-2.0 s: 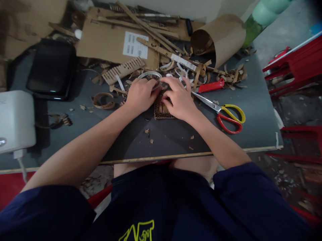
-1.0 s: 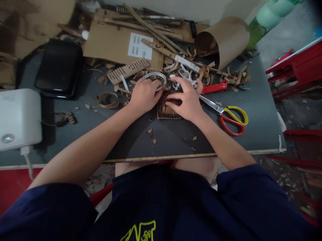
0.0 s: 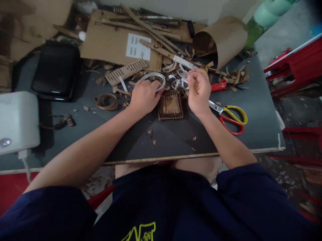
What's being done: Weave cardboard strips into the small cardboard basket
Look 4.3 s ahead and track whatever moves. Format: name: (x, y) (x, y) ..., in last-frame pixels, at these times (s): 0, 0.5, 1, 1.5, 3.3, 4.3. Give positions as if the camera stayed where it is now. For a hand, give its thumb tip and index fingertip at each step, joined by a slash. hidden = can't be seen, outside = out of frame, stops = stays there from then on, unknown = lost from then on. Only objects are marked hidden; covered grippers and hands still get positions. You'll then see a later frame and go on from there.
roll of white tape: (153, 83) (158, 80) (167, 79) (165, 77) (156, 83) (154, 81)
left hand: (162, 89)/(159, 89) (161, 85)/(160, 84) (169, 96)/(168, 92) (169, 96)/(169, 92) (166, 98)/(162, 99) (164, 103)/(166, 98)
right hand: (191, 76)/(183, 77) (192, 76)/(188, 68) (176, 90)/(183, 67) (178, 90)/(182, 71) (174, 91)/(173, 91) (173, 88)/(173, 93)

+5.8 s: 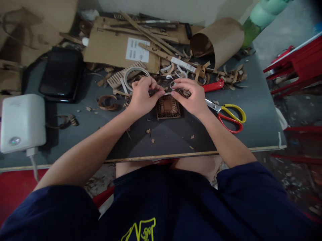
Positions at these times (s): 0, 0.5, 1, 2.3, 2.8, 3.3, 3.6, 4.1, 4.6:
short strip of white tape: (168, 93) (169, 92) (169, 90) (166, 98) stops
right hand: (170, 93)/(171, 89) (170, 92)/(172, 94) (172, 89)/(175, 92) (166, 94)/(171, 99) stops

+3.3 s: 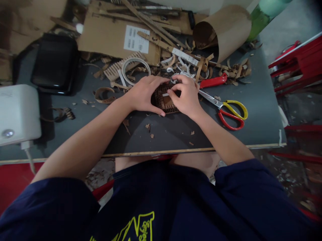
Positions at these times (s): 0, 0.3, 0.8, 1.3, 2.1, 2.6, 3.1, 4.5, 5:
small woven cardboard basket: (168, 98) (167, 98) (167, 98) (167, 98) (170, 96) (171, 96) (169, 96) (166, 89) (168, 88)
short strip of white tape: (166, 94) (166, 94) (166, 95) (166, 95) hidden hidden hidden (167, 88) (168, 87)
left hand: (164, 118)/(170, 82) (164, 118)/(170, 82) (164, 118)/(170, 81) (164, 117)/(170, 83) (169, 101)/(165, 91) (173, 103)/(167, 96) (172, 106)/(168, 95) (170, 100)/(151, 51) (167, 93)/(164, 68)
right hand: (165, 89)/(170, 95) (166, 89)/(169, 95) (168, 91)/(170, 96) (167, 90)/(172, 95) (166, 102)/(168, 79) (168, 103)/(169, 79) (166, 102)/(167, 75) (173, 89)/(175, 73) (174, 87)/(176, 73)

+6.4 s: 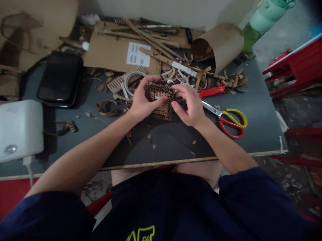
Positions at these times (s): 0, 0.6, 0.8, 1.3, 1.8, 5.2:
small woven cardboard basket: (159, 101) (158, 99) (159, 100) (164, 95) (156, 87) (163, 90)
red utility knife: (211, 91) (211, 91) (211, 91) (211, 91) (206, 93) (188, 93)
short strip of white tape: (159, 98) (161, 95) (162, 95) (164, 92) (156, 83) (162, 84)
left hand: (167, 101)/(160, 80) (167, 102)/(158, 79) (168, 103)/(159, 81) (164, 104)/(164, 87) (145, 86)/(148, 76) (152, 86)/(153, 78)
right hand: (173, 105)/(170, 87) (167, 108)/(166, 87) (167, 108)/(166, 87) (175, 98)/(173, 78) (200, 84)/(201, 85) (181, 93)/(182, 83)

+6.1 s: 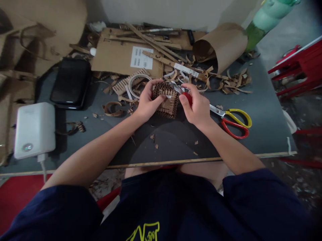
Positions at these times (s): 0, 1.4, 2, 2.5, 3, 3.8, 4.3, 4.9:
small woven cardboard basket: (165, 99) (160, 89) (164, 91) (162, 91) (163, 92) (163, 91) (162, 93) (170, 105)
red utility knife: (185, 96) (184, 99) (184, 99) (184, 99) (184, 95) (184, 99) (184, 100) (181, 111)
short strip of white tape: (167, 96) (160, 85) (163, 86) (162, 86) (162, 87) (162, 87) (162, 88) hidden
left hand: (166, 96)/(162, 83) (153, 87)/(149, 76) (154, 86)/(151, 80) (154, 86)/(151, 80) (153, 85)/(151, 78) (155, 87)/(151, 78) (158, 89)/(154, 80) (168, 98)/(168, 89)
right hand: (180, 96)/(180, 85) (172, 102)/(184, 98) (173, 100)/(183, 96) (172, 100)/(181, 95) (175, 96)/(180, 89) (171, 102)/(179, 96) (172, 101)/(180, 96) (178, 106)/(173, 101)

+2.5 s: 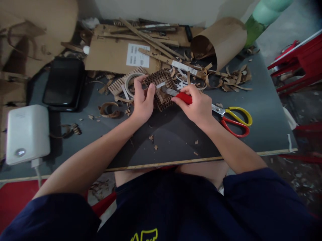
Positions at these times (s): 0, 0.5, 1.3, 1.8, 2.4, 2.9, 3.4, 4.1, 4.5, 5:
small woven cardboard basket: (161, 90) (162, 91) (161, 90) (161, 92) (169, 104) (171, 103) (171, 102) (170, 102) (170, 101) (170, 104)
red utility knife: (183, 98) (184, 94) (183, 98) (184, 99) (181, 110) (180, 110) (180, 111) (209, 91) (199, 92) (192, 96)
left hand: (152, 85)/(149, 79) (151, 84)/(148, 77) (153, 86)/(149, 77) (156, 88)/(152, 79) (167, 97)/(167, 88) (170, 99)/(168, 89) (169, 99)/(167, 89) (165, 95)/(165, 85) (167, 95)/(165, 85) (166, 101)/(161, 91)
right hand: (171, 99)/(180, 94) (174, 95)/(180, 88) (170, 101)/(178, 95) (171, 101)/(179, 95) (177, 105)/(172, 100) (178, 101)/(175, 101) (176, 102)/(174, 101) (199, 86)/(196, 83) (193, 87)/(193, 71) (177, 98)/(178, 91)

